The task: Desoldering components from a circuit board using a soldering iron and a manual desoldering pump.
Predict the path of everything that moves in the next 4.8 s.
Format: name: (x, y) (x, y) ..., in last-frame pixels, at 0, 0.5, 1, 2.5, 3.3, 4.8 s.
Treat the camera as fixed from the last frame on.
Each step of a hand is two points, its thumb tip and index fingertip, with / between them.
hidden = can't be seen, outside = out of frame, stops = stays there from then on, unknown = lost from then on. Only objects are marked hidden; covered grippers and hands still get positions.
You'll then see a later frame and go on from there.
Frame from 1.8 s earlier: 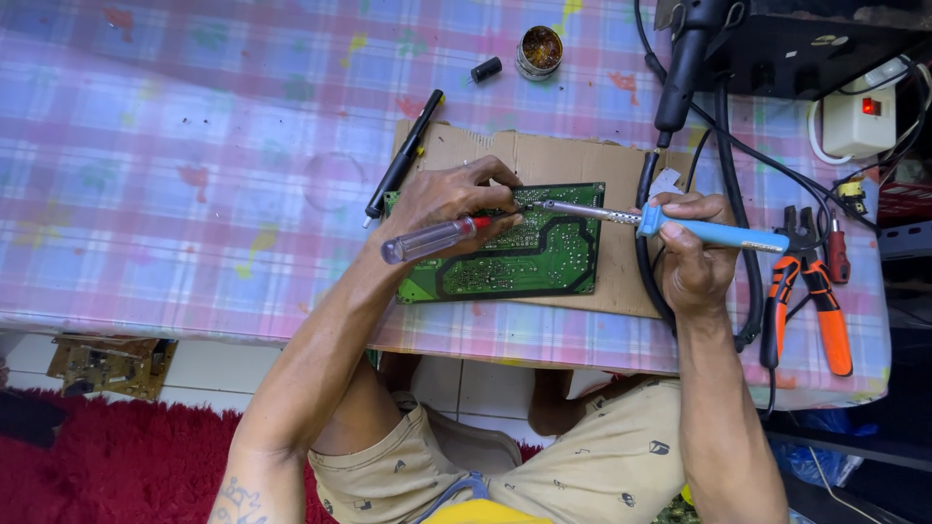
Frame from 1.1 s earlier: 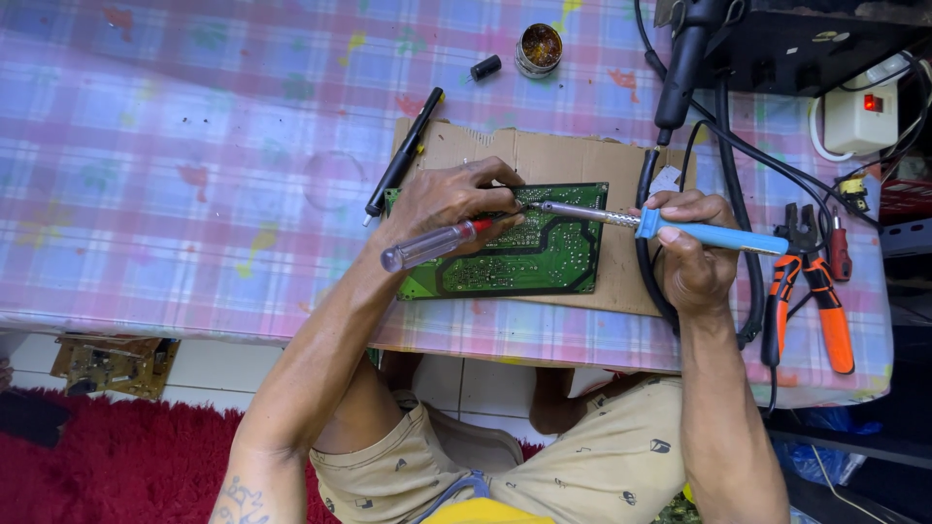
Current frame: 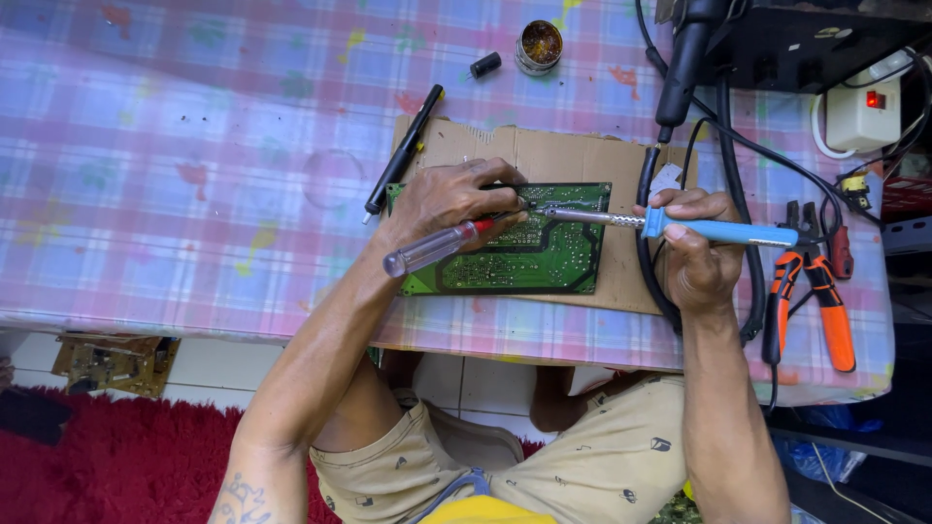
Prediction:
blue-handled soldering iron: (664, 224) (675, 224) (622, 188) (633, 185) stops
screwdriver with clear and red handle: (457, 236) (448, 227) (452, 227) (478, 169) (426, 139) (464, 223)
left hand: (519, 212)/(506, 213) (513, 209)/(497, 206) (520, 212)/(506, 213) (515, 227)/(472, 231) (426, 165)/(464, 182) (502, 223)/(496, 214)
right hand: (664, 225)/(675, 216) (689, 221)/(698, 215) (630, 197)/(632, 178) (643, 191)/(644, 174) (643, 190)/(645, 173) (643, 198)/(646, 182)

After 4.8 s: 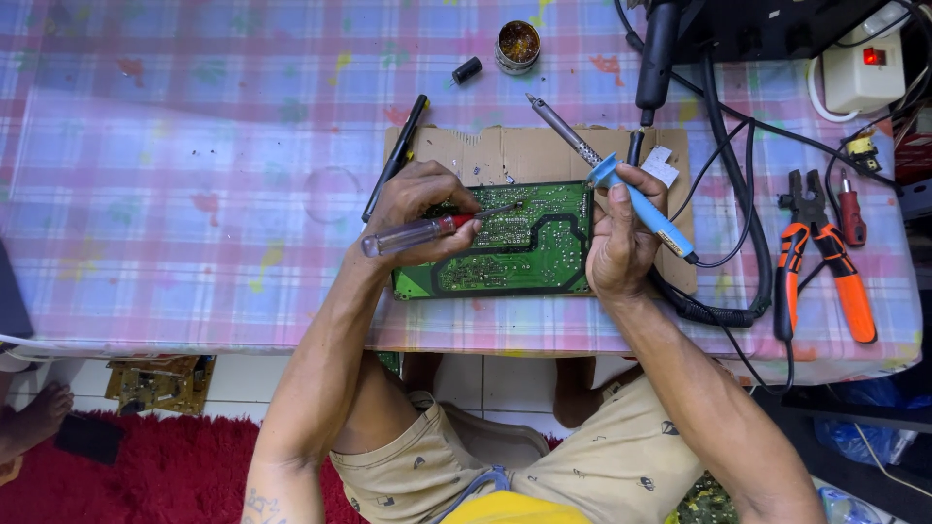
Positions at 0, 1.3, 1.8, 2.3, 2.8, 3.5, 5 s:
blue-handled soldering iron: (610, 176) (610, 179) (615, 178) (667, 205) (653, 205) stops
right hand: (618, 183)/(622, 167) (623, 189)/(628, 170) (633, 179)/(633, 168) (689, 195)/(682, 191) (664, 198)/(663, 191) (662, 192)/(659, 191) (663, 186)/(655, 184)

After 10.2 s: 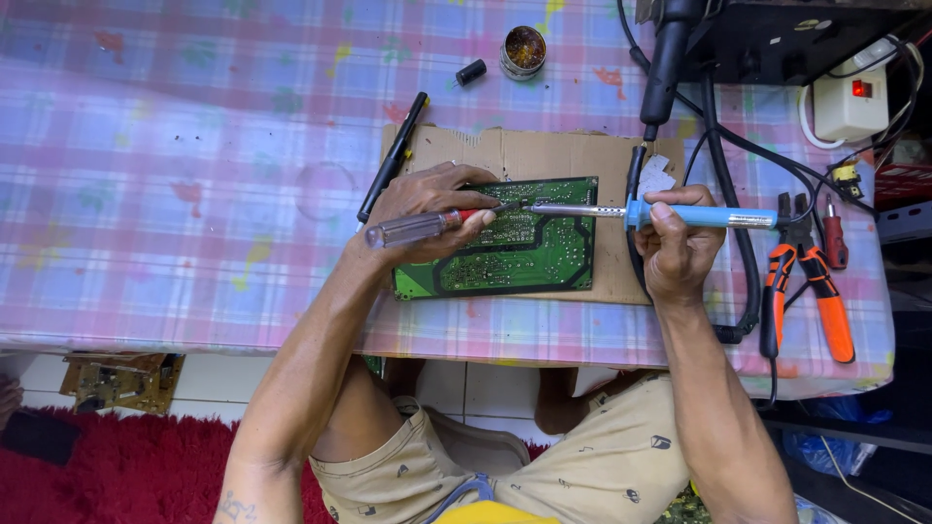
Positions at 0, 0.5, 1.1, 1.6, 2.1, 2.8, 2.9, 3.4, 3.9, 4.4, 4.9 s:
right hand: (659, 204)/(653, 201) (664, 203)/(656, 200) (664, 199)/(656, 197) (671, 195)/(664, 194) (668, 199)/(663, 195) (669, 207)/(663, 199) (667, 207)/(663, 200) (677, 207)/(673, 200) (666, 209)/(661, 203) (665, 207)/(661, 203) (666, 199)/(659, 196)

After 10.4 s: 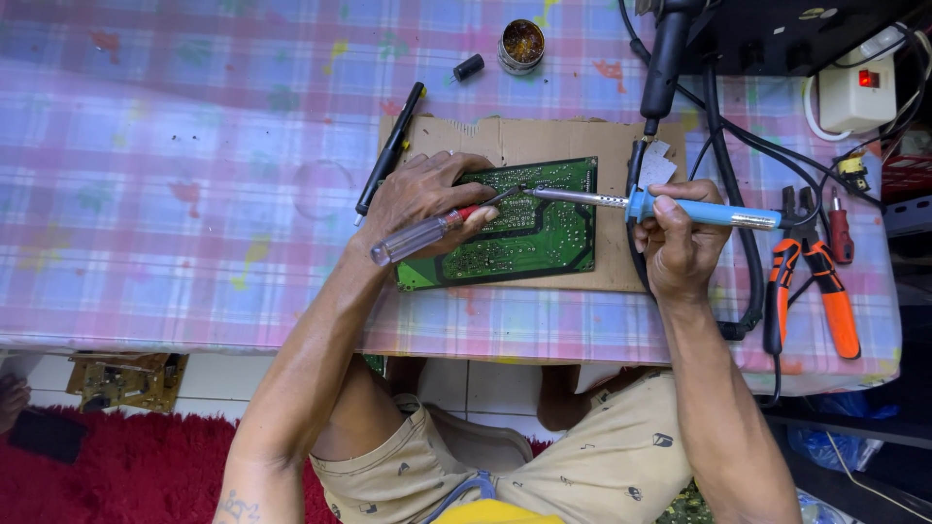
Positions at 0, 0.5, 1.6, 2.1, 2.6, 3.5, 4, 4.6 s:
blue-handled soldering iron: (648, 205) (648, 203) (650, 206) (684, 197) (678, 210) (607, 176) (601, 170) (571, 162)
green circuit board: (494, 224) (495, 224) (494, 232) (491, 233) (487, 236) (494, 244) (490, 244) (485, 245)
left hand: (489, 209)/(491, 198) (489, 208)/(493, 198) (491, 211)/(486, 209) (480, 204)/(474, 197) (481, 200)/(471, 203) (487, 208)/(480, 207) stops
right hand: (663, 194)/(658, 191) (664, 191)/(657, 188) (663, 195)/(656, 192) (707, 198)/(707, 188) (695, 199)/(690, 200) (594, 201)/(603, 175) (588, 196)/(582, 181) (554, 199)/(555, 179)

